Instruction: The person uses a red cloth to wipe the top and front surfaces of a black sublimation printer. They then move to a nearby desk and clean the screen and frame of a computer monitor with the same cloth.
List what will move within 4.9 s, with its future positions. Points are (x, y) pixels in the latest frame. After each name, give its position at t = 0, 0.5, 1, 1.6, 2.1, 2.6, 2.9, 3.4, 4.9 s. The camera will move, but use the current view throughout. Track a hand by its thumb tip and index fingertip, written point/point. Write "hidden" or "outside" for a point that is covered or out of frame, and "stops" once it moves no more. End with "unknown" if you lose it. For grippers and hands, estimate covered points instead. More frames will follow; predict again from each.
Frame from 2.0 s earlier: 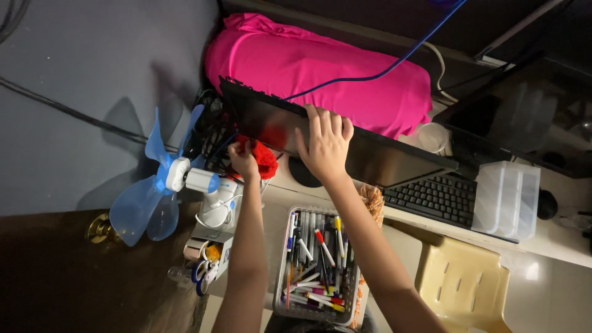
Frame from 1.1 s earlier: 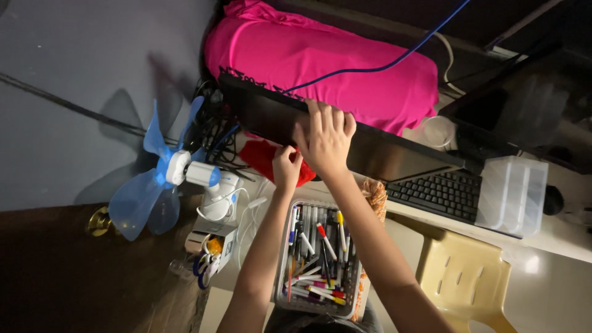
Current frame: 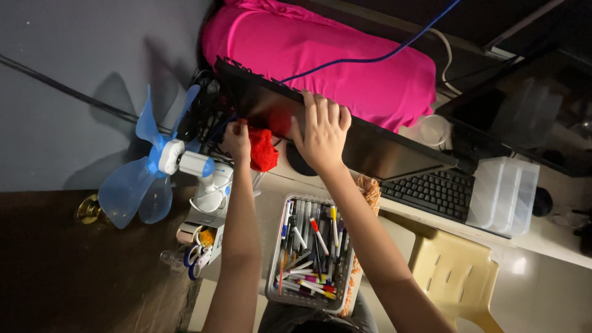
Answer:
red cloth: (262, 149) (268, 154) (289, 168) (299, 166) (276, 160) (312, 166) (290, 154) (354, 172) (449, 209)
small black monitor with round base: (326, 130) (325, 129) (327, 125) (327, 125) (332, 128) (330, 123) (329, 114) (330, 115) (359, 134)
left hand: (244, 122)/(240, 123) (300, 146)/(295, 151) (328, 164)/(329, 157) (294, 129)/(302, 117) (288, 116)/(302, 89) (292, 115)/(303, 86) (363, 135)/(385, 110) (368, 136)/(393, 114) (430, 220)/(422, 194)
right hand: (295, 117)/(309, 90) (296, 118)/(311, 90) (315, 152)/(314, 136) (305, 152)/(304, 151) (286, 137)/(283, 137) (344, 159)/(345, 158) (315, 135)/(314, 129) (385, 167)/(386, 170) (480, 199)/(494, 187)

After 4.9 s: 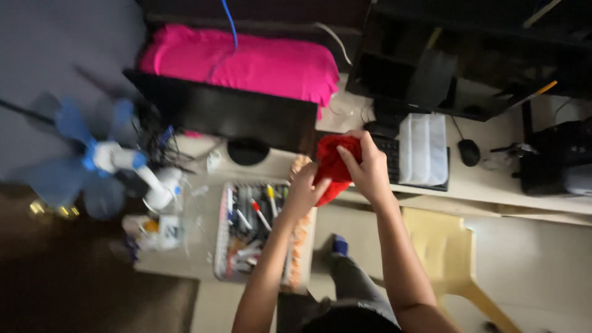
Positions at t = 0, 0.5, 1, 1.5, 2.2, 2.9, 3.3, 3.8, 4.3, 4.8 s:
red cloth: (335, 165) (381, 166) (363, 154) (315, 144) (264, 147) (252, 147) (251, 143) (254, 153) (189, 134) (221, 153)
small black monitor with round base: (231, 113) (231, 113) (231, 113) (213, 147) (224, 171) (224, 168) (222, 172) (221, 168) (227, 160) (210, 167)
left hand: (331, 180)/(321, 160) (367, 158)/(361, 149) (312, 114)/(303, 99) (304, 183)/(287, 170) (270, 187)/(273, 194) (268, 185)/(271, 191) (264, 190)/(269, 196) (274, 182)/(274, 185) (288, 160)/(283, 167) (272, 150)/(271, 153)
right hand: (343, 146)/(352, 134) (385, 181)/(388, 150) (364, 159)/(370, 130) (319, 150)/(316, 120) (260, 145)/(258, 125) (263, 158)/(256, 132) (253, 136)/(250, 126) (231, 150)/(228, 148) (201, 132)/(192, 124) (249, 159)/(236, 150)

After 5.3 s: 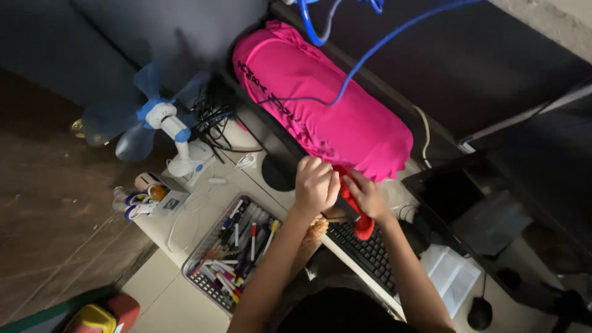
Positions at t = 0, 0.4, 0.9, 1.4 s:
red cloth: (355, 202) (365, 214) (364, 256) (333, 289)
left hand: (337, 172)/(331, 178) (343, 173)/(336, 176) (309, 181)/(316, 176) (312, 287)/(317, 274)
right hand: (346, 180)/(348, 171) (370, 197)/(371, 191) (369, 240)/(374, 231) (346, 307)/(347, 289)

